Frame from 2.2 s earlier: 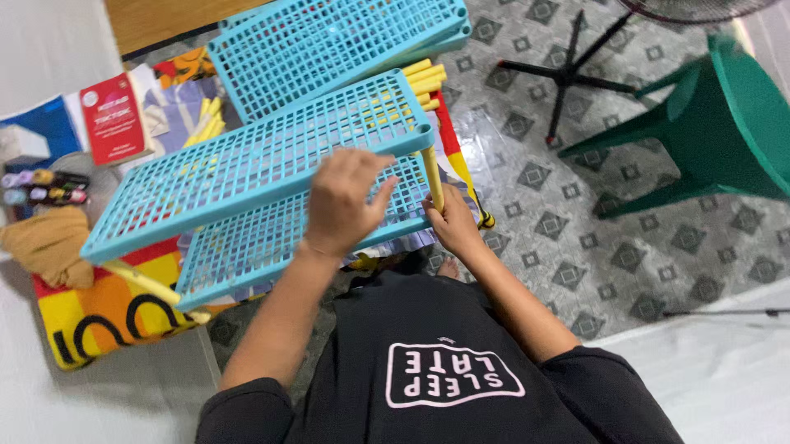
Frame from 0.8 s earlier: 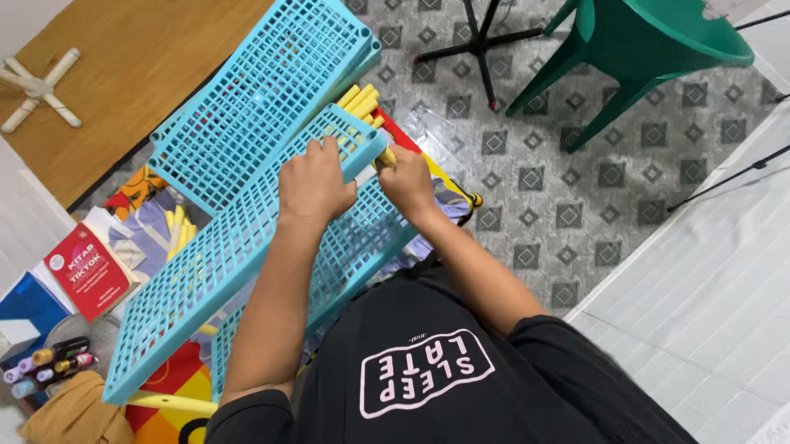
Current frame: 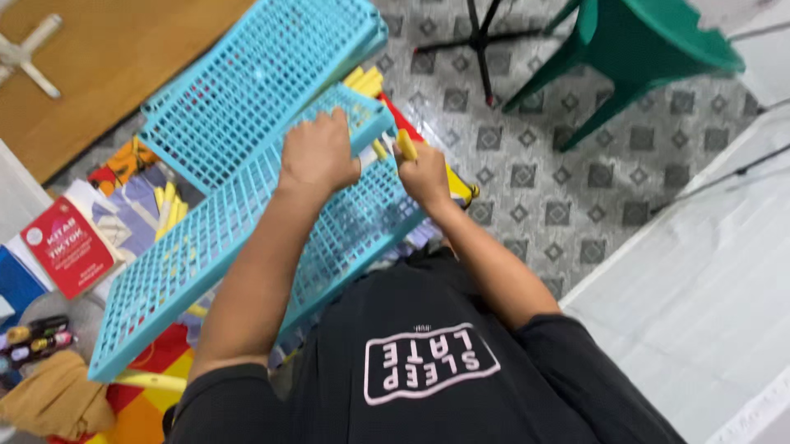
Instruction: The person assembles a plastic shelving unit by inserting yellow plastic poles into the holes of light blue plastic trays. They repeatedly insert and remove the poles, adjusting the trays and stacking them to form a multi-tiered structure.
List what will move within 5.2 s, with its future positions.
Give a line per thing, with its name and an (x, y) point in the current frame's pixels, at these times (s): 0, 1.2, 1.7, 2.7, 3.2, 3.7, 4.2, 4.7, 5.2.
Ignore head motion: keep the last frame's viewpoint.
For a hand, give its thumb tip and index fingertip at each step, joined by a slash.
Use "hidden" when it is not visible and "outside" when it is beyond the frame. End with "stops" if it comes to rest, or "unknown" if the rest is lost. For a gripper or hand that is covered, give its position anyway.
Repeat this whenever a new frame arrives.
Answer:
light blue lattice tray: (235, 228) (267, 183) (245, 185) (240, 202) (212, 220) (217, 228) (209, 233) (223, 233) (242, 220)
light blue lattice tray with yellow poles: (323, 247) (313, 257) (307, 250) (288, 271) (266, 278) (275, 271) (288, 270) (278, 274) (297, 271)
yellow plastic pole: (197, 310) (187, 303) (186, 314) (177, 302) (178, 308) (180, 314) (182, 319) (164, 310) (199, 289)
left hand: (351, 157)/(335, 131) (169, 338)/(190, 320) (169, 347)/(192, 332) (204, 355)/(208, 344) (148, 305)/(144, 275) (175, 300)/(163, 273) (160, 305)/(157, 274) (154, 279)/(152, 255) (183, 260)/(185, 249)
right hand: (393, 150)/(403, 166) (420, 135)/(433, 129) (476, 339)/(474, 335) (192, 318)/(201, 321) (180, 343)/(193, 337) (183, 335)/(199, 336) (187, 327)/(202, 335) (188, 337)/(204, 345) (180, 358)/(194, 361)

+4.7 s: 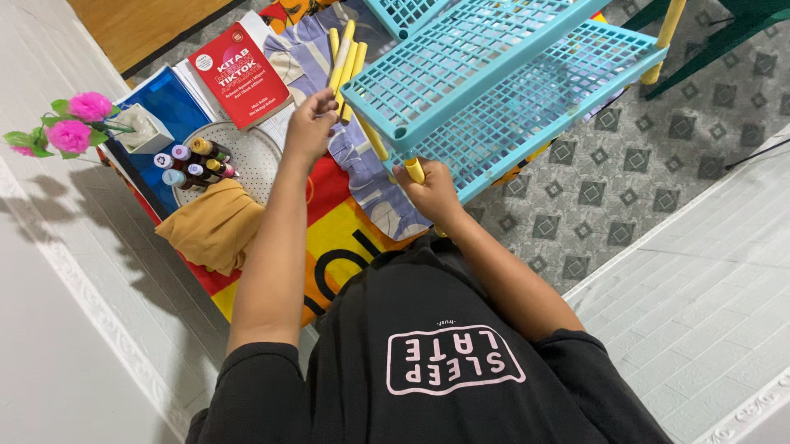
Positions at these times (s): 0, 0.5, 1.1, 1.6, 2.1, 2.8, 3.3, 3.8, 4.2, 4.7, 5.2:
light blue lattice tray: (481, 52) (481, 51) (562, 14) (536, 26) (531, 89) (399, 132) (477, 84) (467, 75) (473, 71) (514, 55) (500, 54)
light blue lattice tray with yellow poles: (531, 109) (524, 120) (477, 154) (479, 182) (445, 123) (445, 166) (525, 151) (503, 139) (512, 128) (546, 124) (528, 133)
yellow plastic pole: (373, 138) (363, 144) (405, 132) (405, 186) hidden hidden hidden (629, 44) (640, 46) (675, 47) (656, 31)
left hand: (337, 115)/(334, 90) (357, 106)/(360, 95) (429, 88)/(434, 82) (432, 161)/(428, 148) (533, 335)/(539, 311) (724, 23)/(689, 59) outside/(697, 23) (653, 4)/(638, 32) (687, 77)/(671, 59) (645, 28)/outside (643, 3)/outside
right hand: (396, 171)/(401, 187) (402, 184)/(408, 194) (586, 176)/(584, 182) (604, 168)/(587, 188) (664, 148)/(645, 149) (655, 117)/(623, 92) (666, 74)/(641, 65) (651, 55)/(622, 67) (658, 47)/(624, 72) (652, 41)/(658, 53) (644, 20)/(640, 36)

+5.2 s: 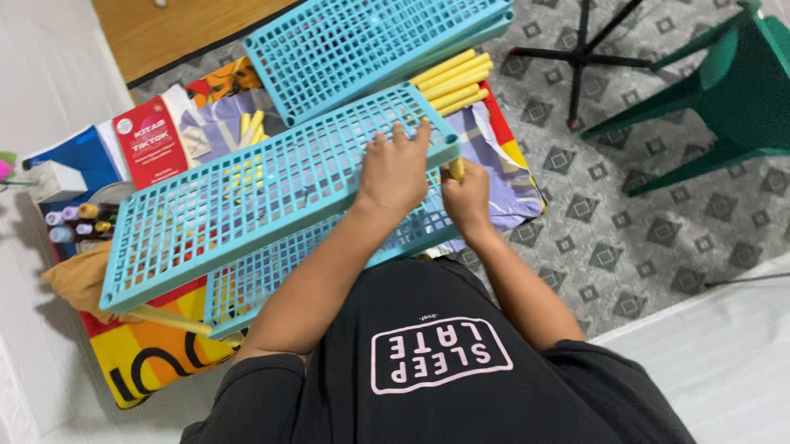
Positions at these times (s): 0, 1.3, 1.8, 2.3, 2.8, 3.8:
light blue lattice tray: (281, 191) (291, 185) (294, 174) (298, 184) (298, 175) (159, 198)
light blue lattice tray with yellow poles: (327, 253) (340, 249) (361, 222) (355, 245) (353, 251) (271, 265)
yellow plastic pole: (458, 175) (465, 183) (462, 176) (479, 178) (491, 184) (369, 220)
left hand: (415, 161)/(423, 120) (425, 163)/(430, 112) (408, 124)/(417, 84) (423, 167)/(439, 126) (222, 292)/(224, 306) (176, 286)/(185, 292)
right hand: (445, 164)/(446, 176) (441, 169)/(436, 176) (454, 163)/(454, 176) (462, 168)/(469, 180) (467, 170)/(475, 184) (231, 199)/(207, 193)

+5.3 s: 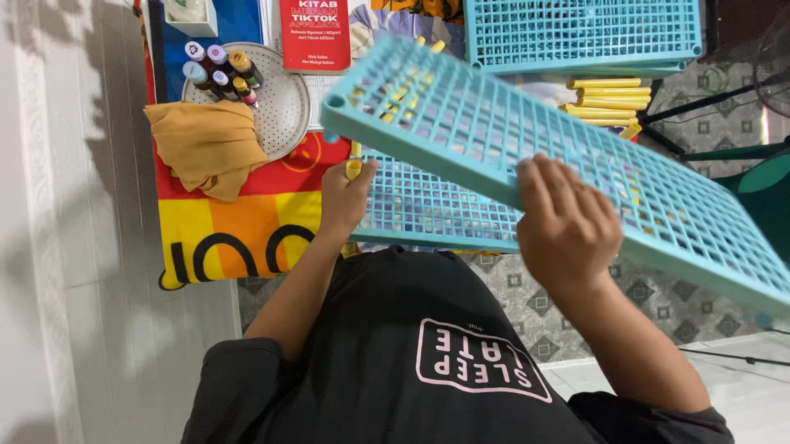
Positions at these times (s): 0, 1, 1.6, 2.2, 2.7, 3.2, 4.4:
light blue lattice tray: (555, 173) outside outside stops
light blue lattice tray with yellow poles: (457, 207) (509, 201) (515, 191) (499, 186) (524, 187) (534, 184) (581, 170)
yellow plastic pole: hidden hidden hidden (663, 226) (663, 234) (649, 222) (646, 189)
left hand: (371, 162)/(361, 185) (387, 170)/(380, 197) (380, 181)/(374, 211) (377, 162)/(372, 185) (383, 158)/(377, 185) (391, 202)/(387, 214) (672, 185)/(643, 200)
right hand: (545, 192)/(531, 166) (639, 17)/(632, 1) (594, 52)/(584, 28) (576, 160)/(585, 144) (660, 220)/(666, 218) (639, 212)/(639, 209) unknown

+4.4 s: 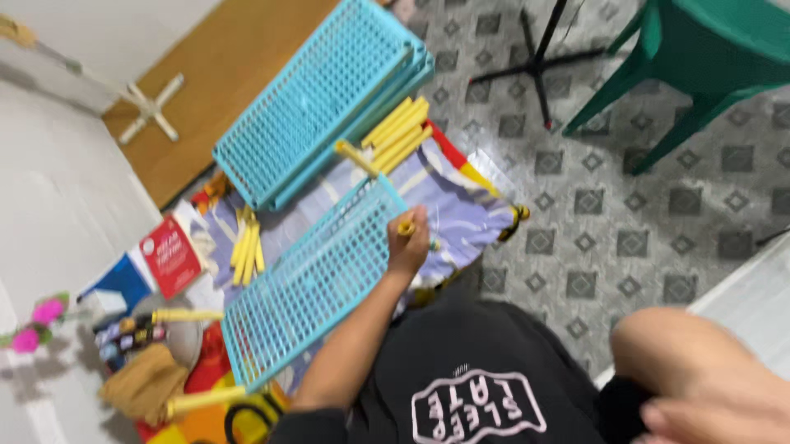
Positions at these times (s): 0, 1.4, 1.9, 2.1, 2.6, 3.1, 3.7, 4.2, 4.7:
light blue lattice tray with yellow poles: (315, 281) (295, 312) (300, 308) (303, 304) (315, 295) (303, 300) (332, 296) (316, 300) (316, 284)
yellow plastic pole: (406, 231) (397, 206) (393, 205) (396, 204) (396, 200) (392, 204) (393, 207) (393, 215) (385, 211)
left hand: (421, 212)/(420, 235) (396, 169)/(390, 193) (389, 164)/(391, 182) (384, 169)/(393, 182) (372, 173)/(390, 177) (390, 198)/(378, 171) (400, 231)/(393, 225) (400, 234)/(400, 226) (378, 201)/(394, 180)

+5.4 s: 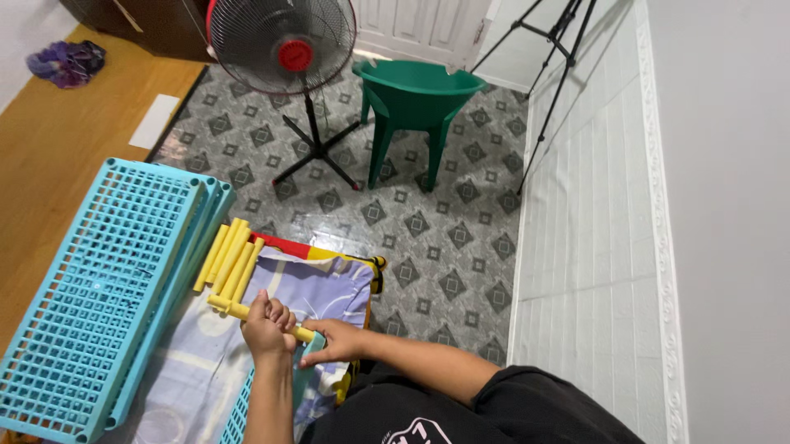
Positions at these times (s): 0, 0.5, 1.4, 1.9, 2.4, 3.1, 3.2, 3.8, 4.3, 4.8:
light blue lattice tray with yellow poles: (257, 407) (259, 424) outside outside outside stops
yellow plastic pole: (272, 321) (278, 318) (291, 306) (293, 296) (301, 295) (302, 293) (298, 296) (295, 302) stops
left hand: (260, 290)/(265, 312) (274, 316)/(275, 300) (295, 301)/(287, 291) (302, 295)/(295, 289) (304, 288)/(298, 280) (272, 259)/(281, 278) (267, 261)/(277, 272) (277, 286)/(281, 280) (286, 293)/(283, 277) (289, 292)/(281, 296)
right hand: (304, 367)/(296, 342) (308, 360)/(305, 338) (316, 347)/(309, 324) (320, 340)/(309, 314) (325, 333)/(317, 313) (325, 338)/(318, 317) (325, 338)/(320, 317) (320, 346)/(318, 326) stops

